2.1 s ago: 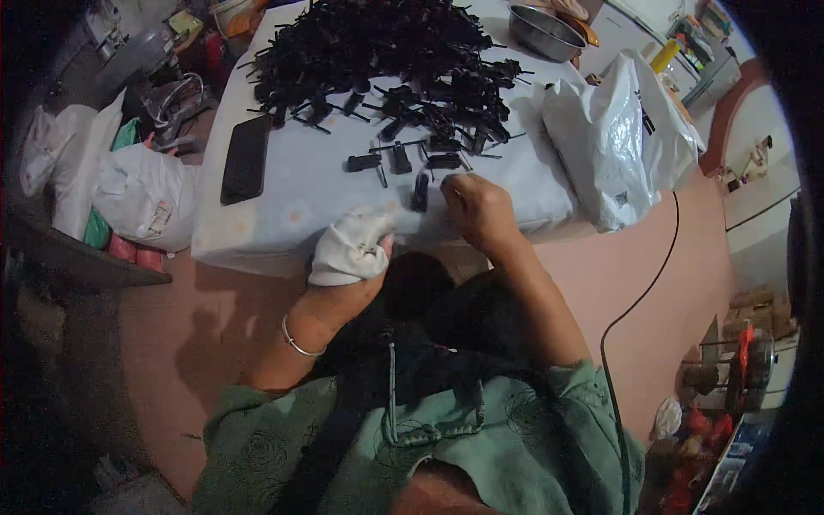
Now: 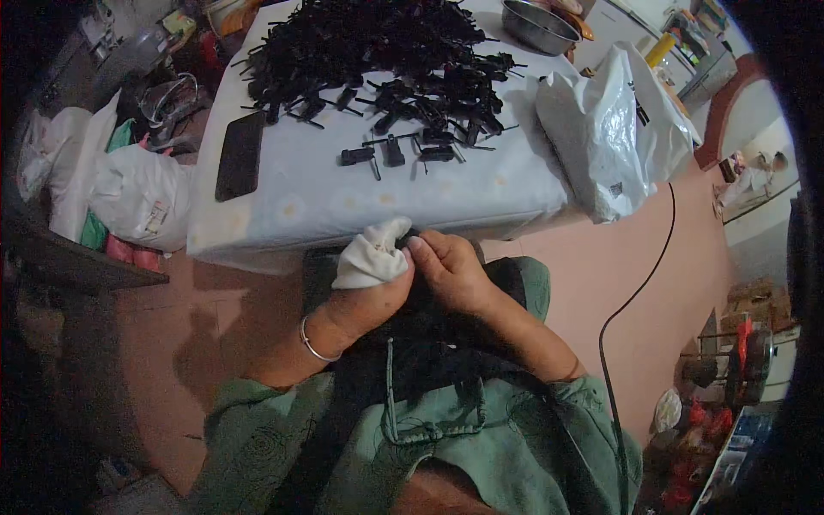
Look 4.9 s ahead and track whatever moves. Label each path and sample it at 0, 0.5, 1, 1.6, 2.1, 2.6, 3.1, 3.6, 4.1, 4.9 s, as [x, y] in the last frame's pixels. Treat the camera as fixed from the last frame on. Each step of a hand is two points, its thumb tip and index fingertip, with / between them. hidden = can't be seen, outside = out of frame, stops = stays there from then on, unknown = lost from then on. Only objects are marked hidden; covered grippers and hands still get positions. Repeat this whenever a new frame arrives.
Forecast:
white cloth: [371, 256] [369, 255] [364, 240] [372, 248] [368, 251] [370, 248] [369, 216] [378, 224] [367, 235] [362, 231]
black plastic part: [436, 153] [436, 153] [436, 153] [436, 153] [436, 153] [436, 153] [411, 194] [422, 220] [409, 225] [391, 218]
left hand: [404, 252]/[406, 228] [405, 250]/[407, 226] [398, 241]/[399, 225] [407, 255]/[414, 228] [399, 257]/[408, 242] [413, 251]/[414, 230] [412, 209]/[414, 196] [414, 233]/[422, 213] [409, 239]/[409, 221] [394, 231]/[396, 204]
right hand: [412, 241]/[413, 258] [412, 239]/[415, 260] [415, 256]/[415, 254] [416, 245]/[422, 250] [407, 254]/[409, 267] [431, 195]/[442, 203] [442, 234]/[441, 223] [414, 261]/[415, 249] [419, 233]/[429, 243] [420, 246]/[428, 241]

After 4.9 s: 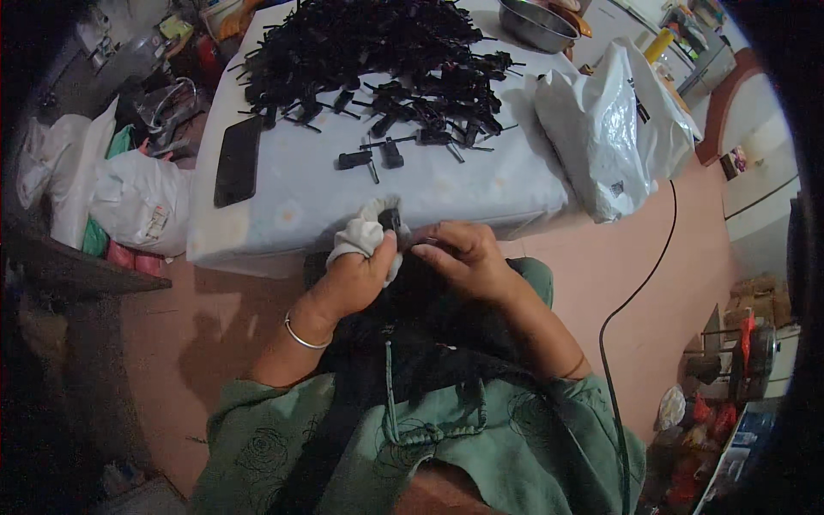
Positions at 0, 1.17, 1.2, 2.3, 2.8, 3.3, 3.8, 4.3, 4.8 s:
white cloth: [360, 236] [321, 176] [319, 175] [363, 235] [366, 233] [370, 237] [374, 245] [356, 248] [340, 235]
black plastic part: [354, 158] [354, 158] [357, 156] [406, 225] [400, 217] [406, 227] [398, 230] [393, 229] hidden
black plastic part: [390, 153] [390, 153] [390, 153] [390, 153] [390, 153] [390, 153] [390, 153] [390, 153] [362, 220]
left hand: [393, 235]/[394, 208] [359, 173]/[352, 162] [359, 168]/[354, 157] [410, 239]/[411, 222] [409, 230]/[405, 210] [405, 241]/[408, 219] [406, 248]/[407, 231] [394, 247]/[393, 232] [351, 203]/[365, 205]
right hand: [418, 250]/[426, 245] [421, 239]/[434, 242] [417, 238]/[432, 239] [426, 224]/[432, 233] [421, 228]/[424, 242] [416, 239]/[423, 243] [408, 236]/[417, 253] [402, 211]/[416, 224] [414, 214]/[407, 189]

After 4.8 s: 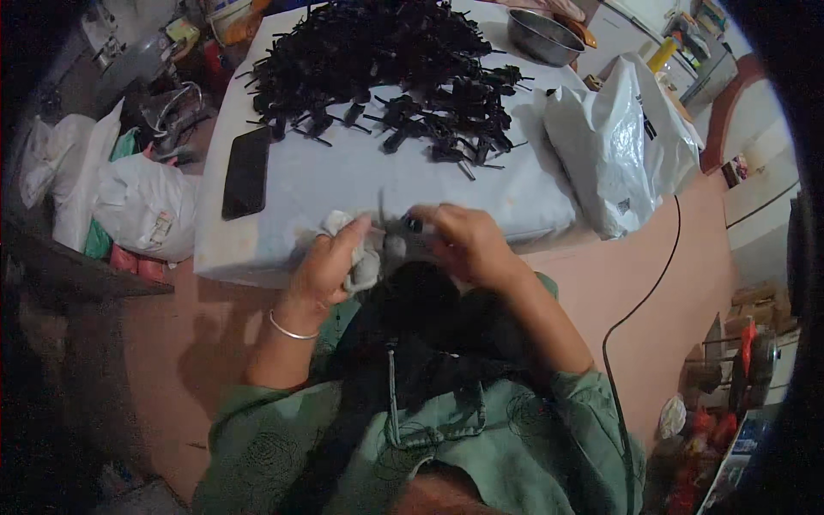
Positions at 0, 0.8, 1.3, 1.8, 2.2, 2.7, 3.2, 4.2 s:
white cloth: [353, 251] [382, 247] [377, 255] [386, 264] [379, 262] [386, 254] [394, 254] [389, 176]
black plastic part: [375, 237] [431, 236] [419, 239] [421, 243] [418, 243] [420, 244] [420, 238] hidden
left hand: [364, 219]/[378, 222] [422, 257]/[428, 230] [420, 254]/[418, 235] [421, 261]/[422, 245] [417, 259]/[419, 241] [420, 253]/[426, 230] [425, 259]/[427, 238] [426, 180]/[418, 152]
right hand: [427, 232]/[420, 206] [428, 239]/[446, 241] [427, 245]/[435, 260] [427, 244]/[420, 264] [425, 249]/[418, 266] [430, 253]/[433, 258] [424, 246]/[430, 260] [462, 186]/[470, 191]

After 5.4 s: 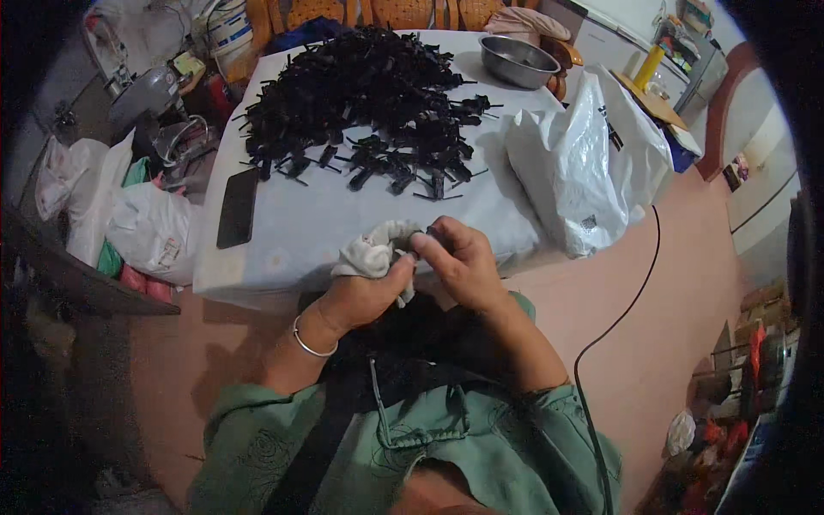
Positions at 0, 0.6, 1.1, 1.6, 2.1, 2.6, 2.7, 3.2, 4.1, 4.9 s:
white cloth: [369, 254] [370, 262] [373, 254] [373, 252] [371, 253] [366, 257] [363, 248] [362, 235] [366, 260] [361, 267]
black plastic part: [415, 241] [403, 245] [405, 246] [398, 245] [399, 248] [408, 248] [422, 254] hidden hidden hidden
black plastic part: [436, 184] [436, 184] [436, 184] [436, 184] [436, 184] [436, 184] [436, 184] [398, 230] [402, 243] [396, 249]
left hand: [410, 259]/[413, 239] [403, 257]/[404, 238] [402, 261]/[409, 239] [397, 260]/[409, 238] [398, 265]/[407, 245] [409, 267]/[409, 241] [399, 251]/[400, 233] [389, 233]/[396, 223] [399, 261]/[401, 243] [397, 264]/[397, 246]
right hand: [417, 240]/[430, 249] [409, 248]/[408, 264] [417, 256]/[419, 251] [412, 276]/[423, 271] [411, 257]/[416, 271] [442, 219]/[449, 224] [460, 206]/[465, 204] [413, 264]/[421, 253] [405, 251]/[404, 269] [402, 255]/[400, 275]

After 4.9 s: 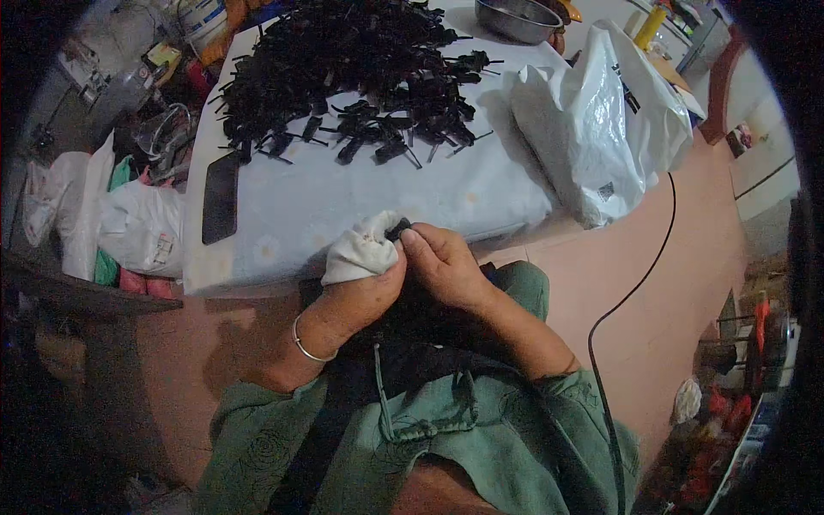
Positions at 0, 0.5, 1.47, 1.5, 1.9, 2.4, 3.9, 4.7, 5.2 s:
white cloth: [359, 251] [358, 257] [345, 239] [344, 239] [364, 248] [363, 251] [363, 236] [368, 256] [370, 267]
black plastic part: [398, 230] [393, 238] [379, 227] [378, 226] [396, 239] [390, 235] hidden hidden hidden
black plastic part: [390, 152] [390, 152] [390, 152] [390, 152] [390, 152] [390, 152] [411, 222] [402, 237] [405, 238]
left hand: [399, 245]/[398, 224] [393, 250]/[393, 230] [378, 232]/[381, 221] [376, 232]/[380, 220] [398, 250]/[406, 228] [392, 252]/[395, 227] [400, 241]/[405, 221] [403, 248]/[403, 233] [397, 257]/[399, 244]
right hand: [405, 234]/[404, 256] [399, 240]/[393, 260] [415, 257]/[414, 247] [416, 256]/[416, 246] [407, 249]/[413, 253] [395, 242]/[401, 253] [402, 255]/[424, 247] [403, 233]/[404, 252] [401, 238]/[400, 256]

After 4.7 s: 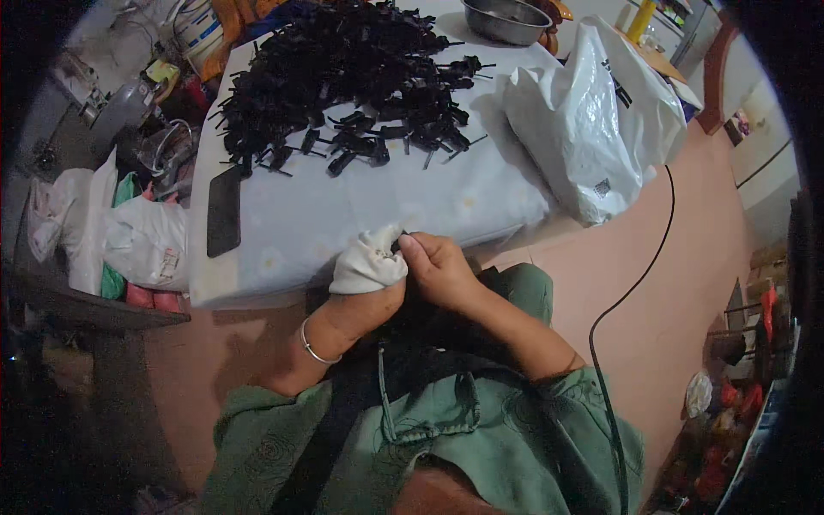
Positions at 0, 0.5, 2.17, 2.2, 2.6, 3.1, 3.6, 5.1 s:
white cloth: [367, 264] [370, 275] [348, 260] [348, 258] [353, 261] [361, 270] [371, 280] [353, 288]
black plastic part: [398, 243] [401, 245] [389, 257] [389, 257] [386, 260] [390, 262] [398, 264] [395, 270]
left hand: [400, 254]/[401, 240] [396, 263]/[397, 251] [379, 251]/[387, 241] [377, 250]/[387, 240] [378, 259]/[386, 243] [393, 273]/[399, 254] [403, 276]/[404, 266] [391, 285]/[391, 262]
right hand: [401, 239]/[403, 258] [399, 245]/[400, 263] [405, 289]/[403, 272] [408, 290]/[406, 273] [424, 289]/[423, 272] [415, 269]/[421, 274] [402, 265]/[408, 275] [405, 277]/[407, 298]

